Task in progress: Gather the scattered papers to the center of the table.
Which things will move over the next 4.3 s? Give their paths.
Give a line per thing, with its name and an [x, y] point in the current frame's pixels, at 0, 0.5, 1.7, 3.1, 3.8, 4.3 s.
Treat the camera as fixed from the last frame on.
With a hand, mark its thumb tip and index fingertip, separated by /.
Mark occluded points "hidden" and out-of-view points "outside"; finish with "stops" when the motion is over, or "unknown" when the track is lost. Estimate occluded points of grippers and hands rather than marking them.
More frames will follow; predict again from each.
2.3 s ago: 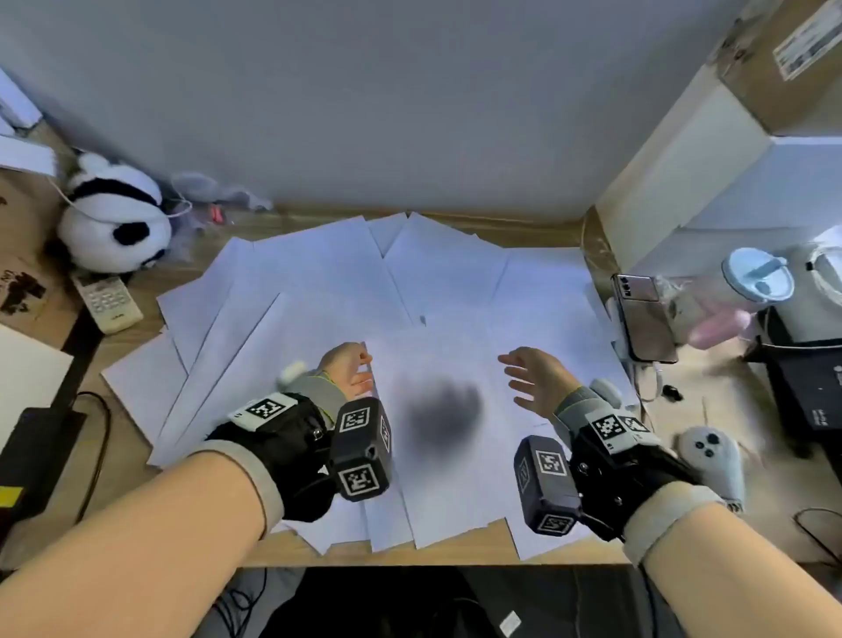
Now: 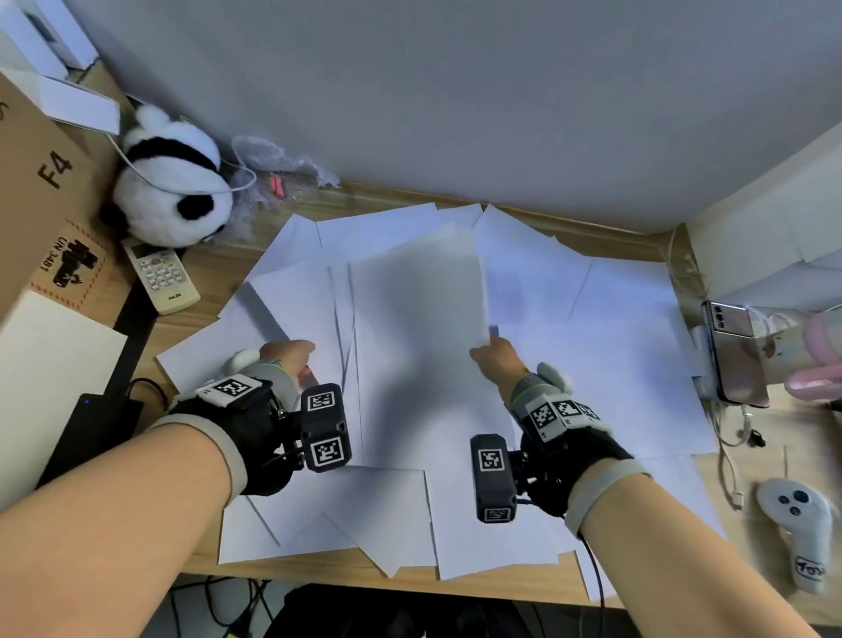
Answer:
stack of white paper: [408, 349] [406, 383] [437, 302] [469, 387] [446, 391] [447, 397]
white paper sheet: [612, 381] [612, 381] [612, 381] [629, 385] [545, 356] hidden
left hand: [314, 347]/[308, 347] [343, 328]/[349, 361] [383, 313]/[390, 297] [412, 381]/[408, 375] [386, 325]/[400, 360] [390, 383]/[392, 368]
right hand: [477, 353]/[477, 341] [458, 379]/[466, 367] [527, 381]/[550, 361] [597, 434]/[595, 431] [565, 383]/[554, 385] [553, 396]/[570, 395]

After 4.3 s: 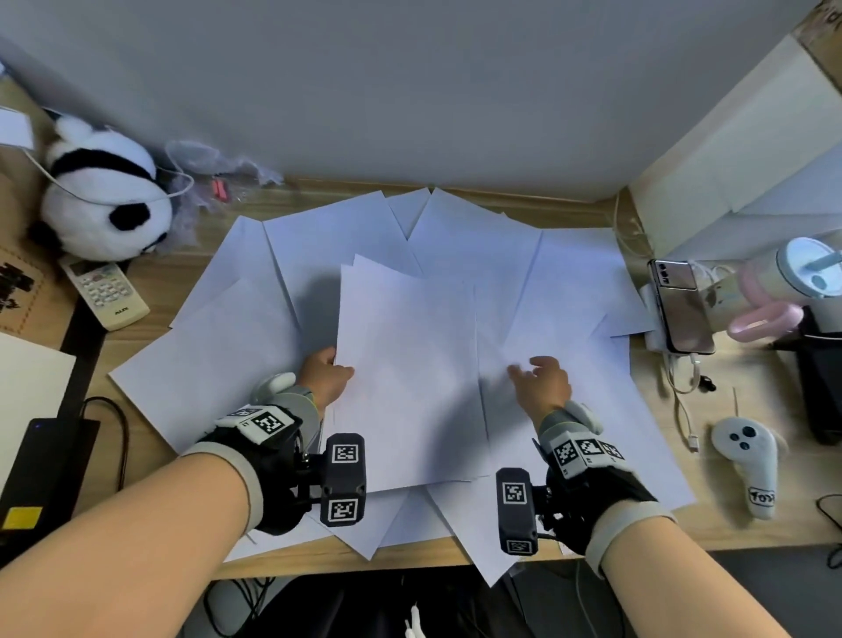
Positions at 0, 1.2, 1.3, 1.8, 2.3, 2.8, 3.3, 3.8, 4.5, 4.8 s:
stack of white paper: [408, 379] [393, 386] [398, 381] [405, 373] [356, 329] [355, 347] [380, 368] [391, 365] [403, 376] [399, 368]
white paper sheets: [559, 368] [547, 234] [533, 252] hidden hidden hidden hidden hidden hidden hidden
white paper sheet: [329, 250] [329, 250] [329, 250] [329, 250] [329, 250] [316, 124] [430, 218] [458, 220] [386, 324] [391, 304]
left hand: [349, 371]/[351, 358] [332, 380]/[335, 378] [338, 366]/[341, 371] [348, 365]/[348, 355] [299, 337]/[306, 325] [293, 349]/[296, 340] [316, 366]/[315, 360] [337, 333]/[337, 346] [353, 364]/[345, 356] [344, 340]/[338, 342]
right hand: [510, 366]/[528, 363] [590, 268]/[580, 259] [547, 284]/[539, 282] [461, 341]/[461, 350] [459, 271]/[455, 274] [434, 295]/[443, 297] [515, 331]/[500, 328] [486, 347]/[489, 351] [473, 338]/[484, 369] [501, 325]/[504, 336]

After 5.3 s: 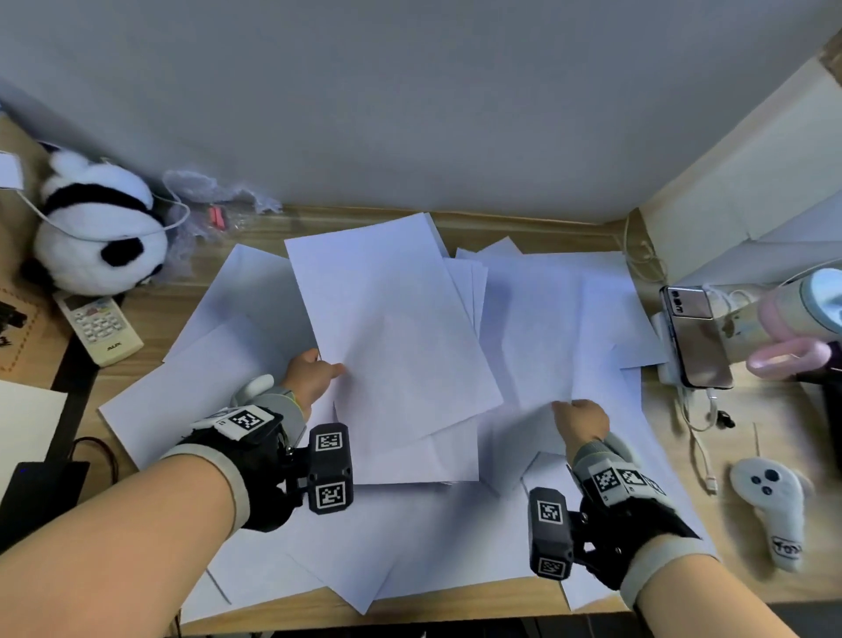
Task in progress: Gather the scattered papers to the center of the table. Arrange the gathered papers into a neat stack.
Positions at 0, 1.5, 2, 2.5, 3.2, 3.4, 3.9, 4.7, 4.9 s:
stack of white paper: [405, 368] [462, 260] [446, 312] [457, 294] [448, 308] [445, 298] [448, 309] [404, 387] [407, 393]
white paper sheet: [638, 447] [638, 447] [638, 447] [638, 447] [638, 447] [638, 447] [638, 447] [638, 447] [604, 467]
left hand: [341, 369]/[339, 356] [395, 339]/[393, 321] [399, 324]/[387, 310] [397, 324]/[388, 308] [393, 331]/[386, 311] [391, 330]/[385, 309] [395, 336]/[391, 320] [342, 404]/[352, 385] [344, 414]/[354, 391]
right hand: [559, 408]/[554, 410] [512, 354]/[513, 338] [502, 336]/[508, 325] [501, 325]/[519, 312] [527, 354]/[526, 326] [521, 361]/[499, 349] [491, 371]/[485, 346] [517, 425]/[537, 391] [513, 445]/[536, 395]

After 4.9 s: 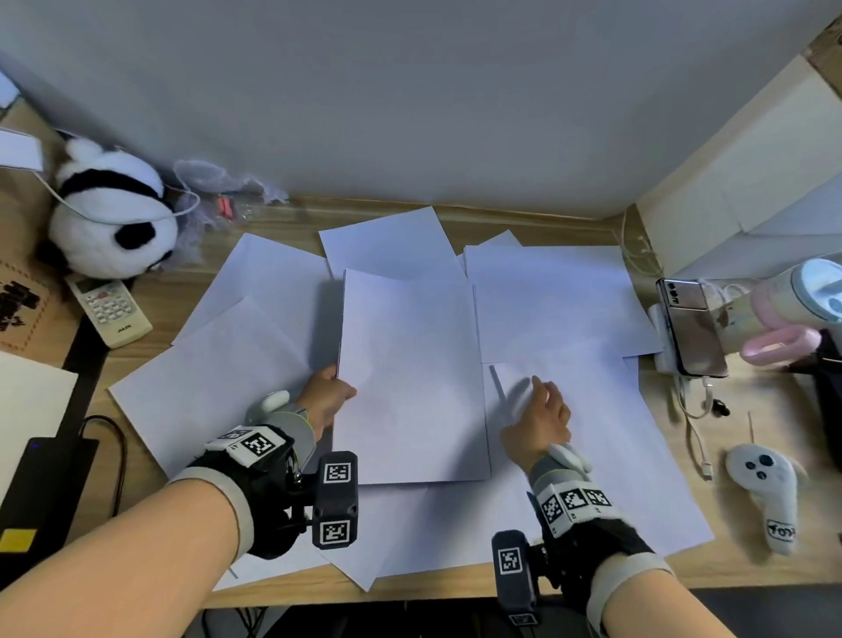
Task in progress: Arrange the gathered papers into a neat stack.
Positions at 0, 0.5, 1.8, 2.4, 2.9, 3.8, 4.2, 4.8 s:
stack of white paper: [410, 378] [408, 396] [427, 378] [412, 380] [410, 394] [381, 390] [382, 374] [386, 370]
white paper sheet: [603, 447] [479, 419] hidden hidden hidden hidden hidden hidden
white paper sheet: [559, 303] [559, 303] [559, 303] [587, 281] [453, 345] hidden hidden hidden
white paper sheets: [454, 524] [454, 524] [454, 524] [454, 524] [454, 524] [453, 507] [480, 446] [613, 282]
left hand: [348, 397]/[358, 375] [352, 414]/[373, 387] [368, 386]/[371, 369] [352, 393]/[356, 374] [354, 359]/[367, 373] [319, 398]/[321, 382] [322, 387]/[322, 370] [328, 382]/[332, 366]
right hand: [513, 429]/[536, 381] [489, 345]/[470, 337] [535, 338]/[525, 341] [557, 352]/[558, 353] [520, 392]/[524, 396] [477, 422]/[489, 425] [506, 397]/[500, 396] [713, 268]/[707, 277]

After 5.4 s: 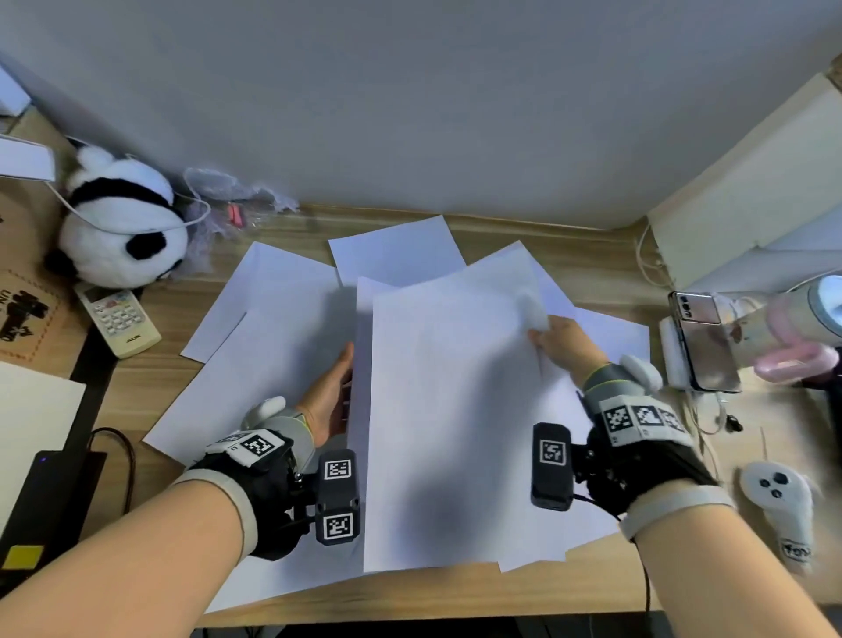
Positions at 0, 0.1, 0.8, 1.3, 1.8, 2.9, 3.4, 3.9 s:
stack of white paper: [428, 414] [430, 413] [439, 401] [500, 306] [507, 309] [513, 416] stops
white paper sheet: [257, 381] [257, 381] [257, 381] [257, 381] [257, 381] [276, 438] [398, 351] [371, 369]
white paper sheet: [289, 568] [289, 568] [289, 568] [289, 568] [289, 568] [289, 568] [284, 510] [332, 526]
left hand: [353, 344]/[379, 377] [376, 352]/[389, 375] [393, 388]/[390, 381] [436, 331]/[435, 314] [444, 333]/[441, 326] [316, 400]/[333, 398] [254, 377]/[236, 372] [269, 394]/[266, 401]
right hand: [533, 331]/[527, 333] [521, 344]/[515, 344] [492, 379]/[504, 379] [545, 327]/[554, 314] [537, 343]/[537, 336] [368, 434]/[369, 433] [479, 366]/[472, 363] [458, 388]/[448, 383]

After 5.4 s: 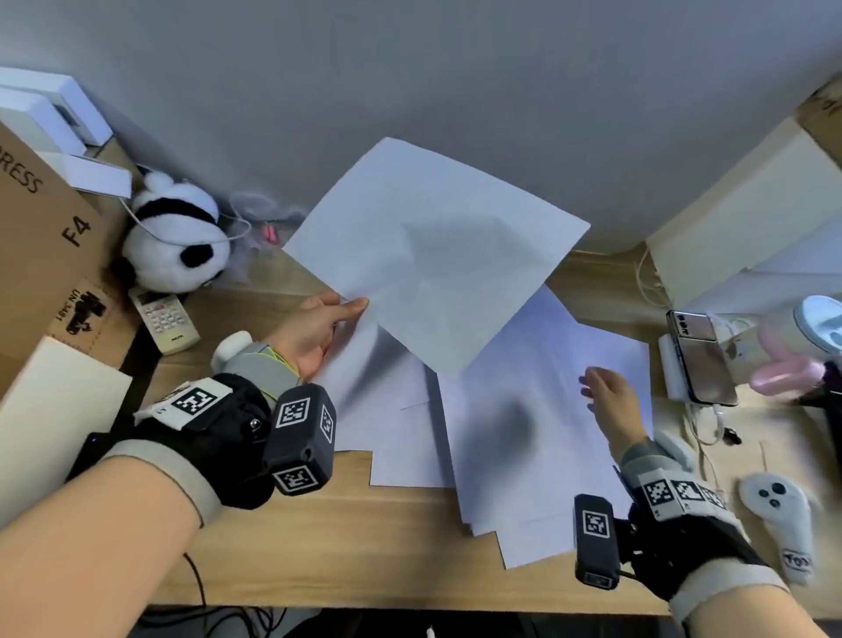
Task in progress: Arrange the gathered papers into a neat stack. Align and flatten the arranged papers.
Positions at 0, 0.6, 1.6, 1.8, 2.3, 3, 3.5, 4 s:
stack of white paper: [520, 421] [520, 421] [520, 421] [520, 421] [521, 417] [524, 412] [529, 391] [553, 438]
white paper sheet: [434, 250] [405, 386] [548, 298] [529, 355] [521, 417] hidden hidden hidden
white paper sheet: [410, 260] [410, 260] [410, 260] [410, 260] [410, 260] [410, 260] [443, 283] [466, 303]
left hand: [363, 305]/[363, 305] [408, 281]/[421, 282] [490, 230]/[508, 218] [455, 275]/[469, 264] [435, 398]/[439, 402] [469, 418]/[471, 407] [492, 407]/[474, 408] [430, 370]/[434, 380]
right hand: [584, 370]/[578, 379] [579, 419]/[594, 409] [618, 303]/[595, 299] [585, 348]/[581, 351] [580, 412]/[578, 414] [558, 417]/[574, 412] [575, 411]/[570, 408] [598, 451]/[596, 451]

